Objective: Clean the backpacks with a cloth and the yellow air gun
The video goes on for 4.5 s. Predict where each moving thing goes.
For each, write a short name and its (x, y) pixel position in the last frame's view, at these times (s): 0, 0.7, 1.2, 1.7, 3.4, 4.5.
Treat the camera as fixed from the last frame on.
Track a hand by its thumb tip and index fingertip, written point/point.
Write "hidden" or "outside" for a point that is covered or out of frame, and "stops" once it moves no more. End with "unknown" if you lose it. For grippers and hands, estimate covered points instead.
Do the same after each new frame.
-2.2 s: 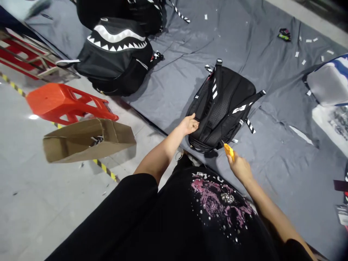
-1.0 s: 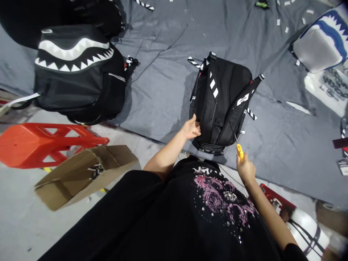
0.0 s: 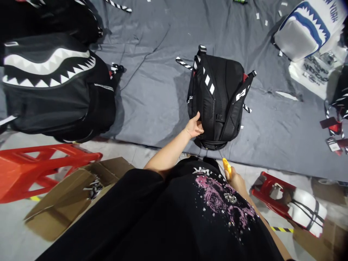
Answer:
yellow air gun: (227, 167) (246, 166) (261, 164) (253, 166) (237, 151) hidden
black shark-mouth backpack: (217, 100) (224, 103) (241, 101) (238, 119) (233, 107) (215, 103)
left hand: (200, 111)/(208, 119) (221, 134)/(232, 120) (229, 127)/(228, 121) (217, 145)/(227, 127) (247, 96)/(239, 103) (224, 96)/(215, 108)

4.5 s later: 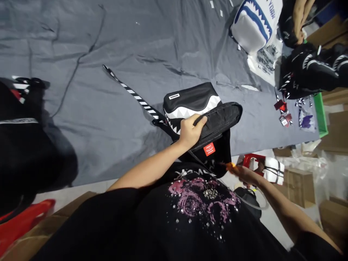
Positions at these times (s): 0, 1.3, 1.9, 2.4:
black shark-mouth backpack: (200, 125) (223, 129) (221, 126) (210, 119)
left hand: (208, 118)/(201, 128) (224, 124)/(212, 126) (228, 128)/(220, 124) (224, 164)/(224, 161)

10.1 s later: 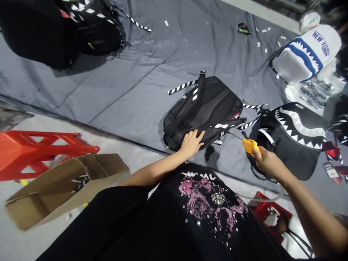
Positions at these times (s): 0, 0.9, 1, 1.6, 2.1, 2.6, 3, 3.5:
yellow air gun: (251, 146) (237, 174) (236, 176) (242, 161) (235, 138) (219, 161) (214, 151) (218, 157)
black shark-mouth backpack: (203, 115) (206, 114) (206, 114) (209, 117) (207, 116) (207, 112) (209, 110) (210, 111)
left hand: (203, 144)/(204, 132) (229, 127)/(228, 127) (229, 123)/(228, 124) (203, 145)/(205, 131) (202, 125)/(207, 132) (177, 118)/(180, 119) (184, 112)/(194, 118) (186, 110)/(197, 119)
right hand: (253, 149)/(255, 156) (235, 179)/(233, 180) (234, 180)/(233, 182) (242, 165)/(236, 164) (236, 143)/(236, 143) (215, 166)/(219, 168) (211, 155)/(215, 156) (214, 160)/(216, 162)

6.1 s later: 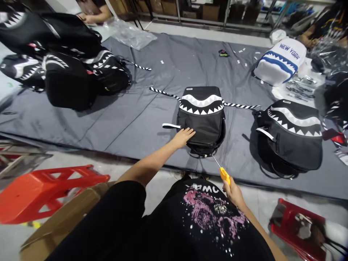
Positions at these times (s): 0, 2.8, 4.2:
yellow air gun: (225, 176) hidden (235, 163)
black shark-mouth backpack: (202, 120) (201, 120) (219, 123)
left hand: (187, 140)/(197, 132) (209, 120)/(206, 126) (219, 124)/(215, 126)

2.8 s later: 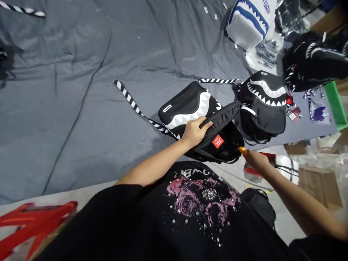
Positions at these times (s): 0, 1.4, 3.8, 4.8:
yellow air gun: hidden (234, 150) (237, 127) (237, 126)
black shark-mouth backpack: (200, 122) (213, 119) (204, 114) (204, 114)
left hand: (212, 122)/(207, 128) (224, 123)/(216, 124) (226, 145)/(223, 142) (223, 152)/(222, 150)

